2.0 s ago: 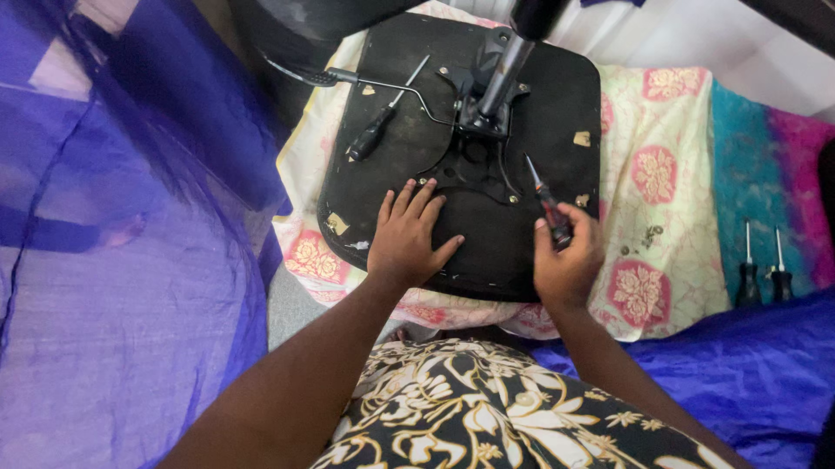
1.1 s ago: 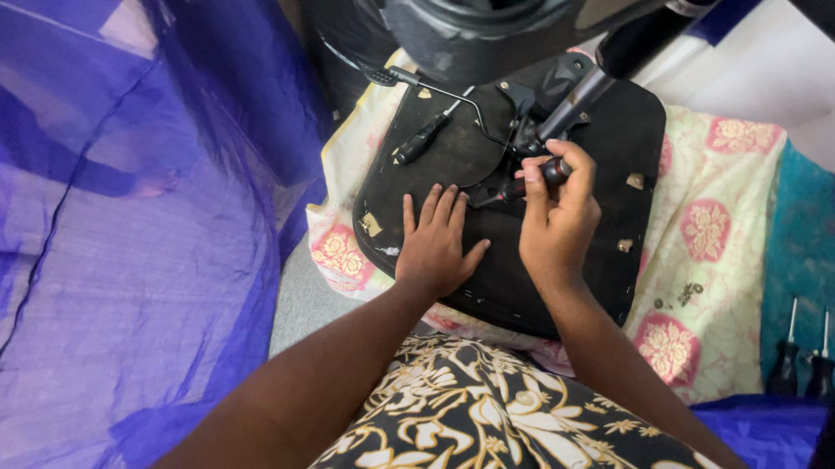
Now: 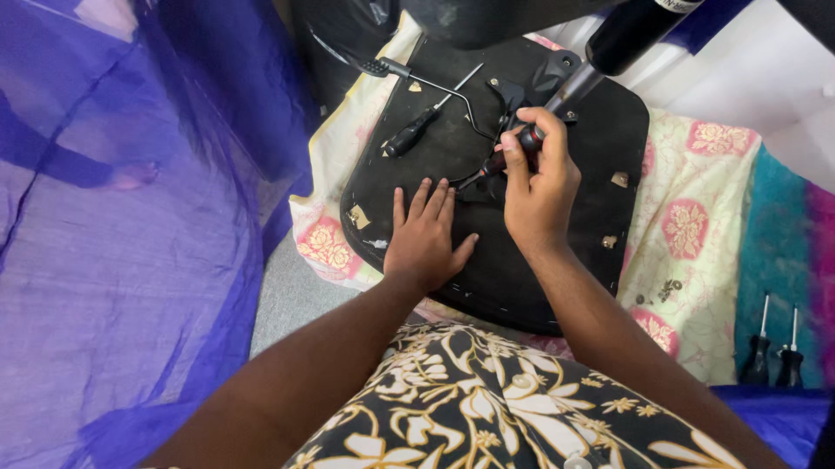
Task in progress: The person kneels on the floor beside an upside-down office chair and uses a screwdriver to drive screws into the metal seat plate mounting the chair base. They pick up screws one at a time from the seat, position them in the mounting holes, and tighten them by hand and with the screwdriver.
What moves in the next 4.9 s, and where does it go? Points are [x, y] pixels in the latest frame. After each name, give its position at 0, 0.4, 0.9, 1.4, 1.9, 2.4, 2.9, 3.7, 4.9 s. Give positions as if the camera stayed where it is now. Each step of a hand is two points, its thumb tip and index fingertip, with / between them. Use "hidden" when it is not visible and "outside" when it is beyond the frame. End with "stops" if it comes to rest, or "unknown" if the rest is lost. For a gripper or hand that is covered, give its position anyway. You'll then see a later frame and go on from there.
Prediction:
red and black screwdriver: [498, 159] [492, 158] [492, 148] [486, 147] [485, 149] [485, 149] [487, 149] [495, 145] [490, 154]
right hand: [506, 136]/[520, 110] [504, 129]/[511, 107] [508, 112]/[503, 96] [496, 106]/[487, 82] [494, 113]/[509, 92] [497, 116]/[504, 93] [499, 114]/[504, 96] [516, 115]/[504, 92] [498, 114]/[506, 93]

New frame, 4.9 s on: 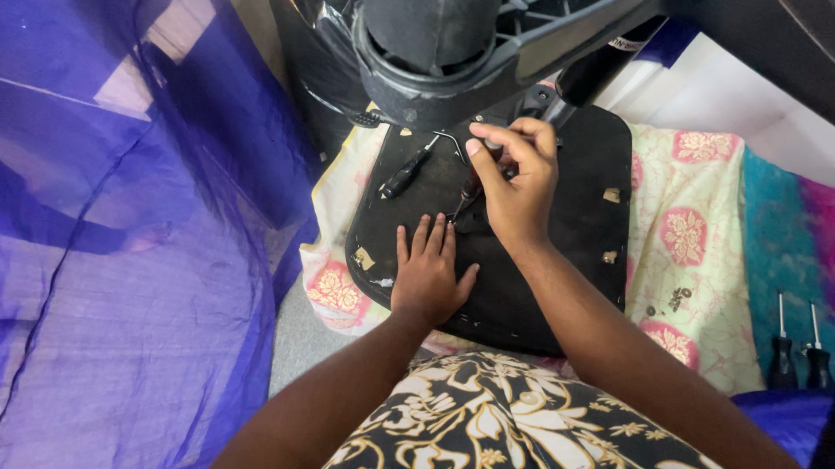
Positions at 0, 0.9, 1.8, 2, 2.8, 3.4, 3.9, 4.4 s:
red and black screwdriver: [474, 184] [477, 181] [467, 182] [472, 179] [467, 181] [468, 191] [470, 195] [464, 201]
right hand: [475, 147]/[479, 127] [495, 144]/[479, 128] [472, 145]/[479, 126] [487, 141]/[478, 128] [465, 145]/[474, 141] [470, 151]/[482, 157] [480, 153]/[485, 164] [481, 152]/[485, 168]

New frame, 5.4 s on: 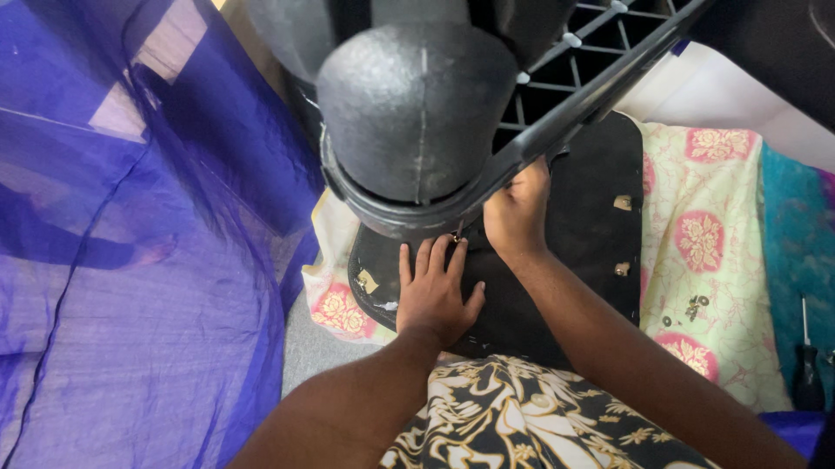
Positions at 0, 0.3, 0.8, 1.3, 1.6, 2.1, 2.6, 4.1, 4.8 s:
right hand: [487, 162]/[491, 182] [486, 161]/[491, 174] [475, 167]/[486, 175] [469, 167]/[480, 172] [473, 168]/[481, 180] [472, 166]/[480, 176] [475, 172]/[483, 185] [458, 176]/[470, 184] [483, 167]/[478, 187]

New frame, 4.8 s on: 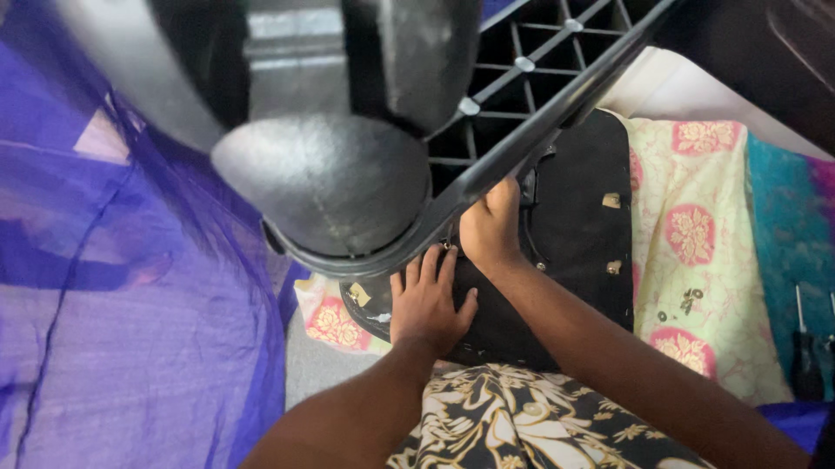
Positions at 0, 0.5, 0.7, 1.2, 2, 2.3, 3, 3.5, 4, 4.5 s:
red and black screwdriver: [451, 227] [443, 218] [449, 208] [446, 212] [447, 214] [444, 220] [452, 200] [458, 204] stops
right hand: [466, 174]/[463, 194] [435, 177]/[449, 166] [454, 162]/[451, 173] [450, 168]/[456, 172] [456, 171]/[463, 179] [448, 174]/[461, 185] [467, 161]/[458, 172] [471, 170]/[460, 166] [471, 168]/[456, 161] [467, 169]/[456, 158]

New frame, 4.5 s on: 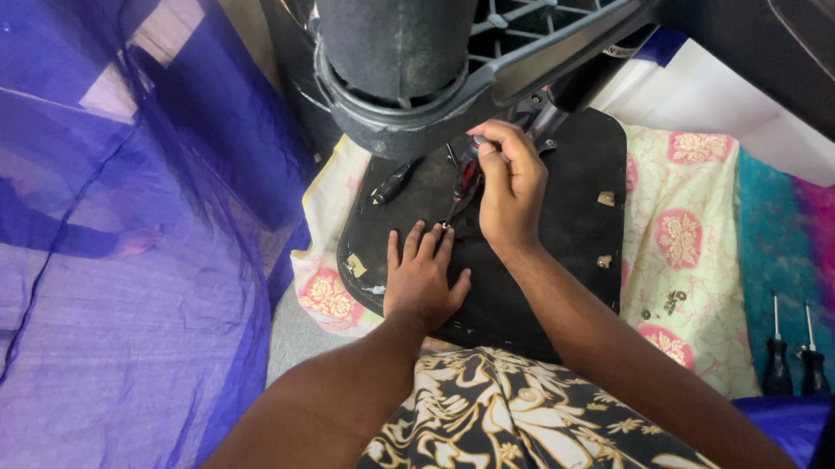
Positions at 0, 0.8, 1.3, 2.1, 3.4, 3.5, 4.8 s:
right hand: [481, 144]/[472, 132] [467, 146]/[479, 127] [485, 144]/[486, 131] [462, 147]/[474, 141] [464, 146]/[473, 144] [475, 145]/[483, 143] [462, 148]/[473, 143]

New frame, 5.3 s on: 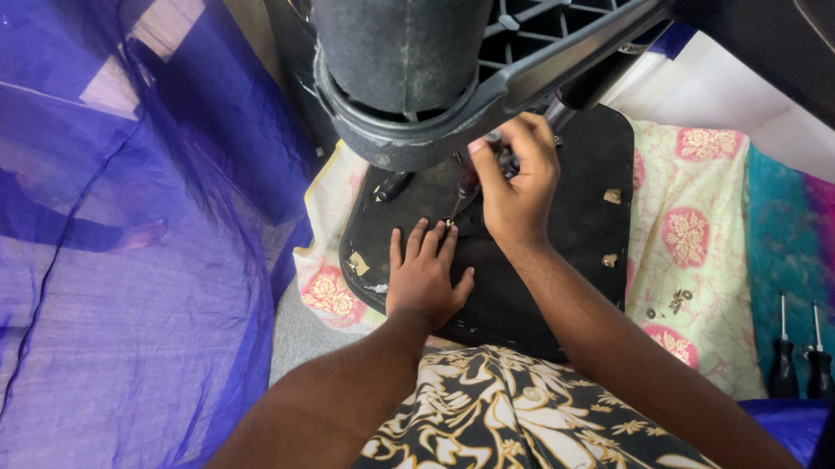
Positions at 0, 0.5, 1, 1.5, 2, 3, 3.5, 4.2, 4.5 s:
red and black screwdriver: [470, 179] [471, 176] [476, 186] [471, 184] [473, 181] [500, 156] [493, 170] [486, 175] [474, 186]
black wheeled office chair base: [548, 50] [548, 50] [548, 50] [548, 50] [548, 50] [534, 59] [503, 28] [541, 3] [541, 3]
left hand: [470, 272]/[451, 225] [469, 272]/[450, 225] [471, 272]/[451, 226] [471, 271]/[452, 226] [470, 269]/[451, 228] [499, 124]/[492, 124] [465, 84]/[442, 102] [456, 243]/[432, 208] [443, 251]/[436, 238]
right hand: [479, 144]/[488, 132] [481, 139]/[488, 122] [486, 147]/[560, 97] [474, 145]/[610, 86] [472, 146]/[588, 76] [475, 152]/[517, 102] [506, 148]/[511, 119] [493, 161]/[498, 131] [486, 157]/[481, 125]

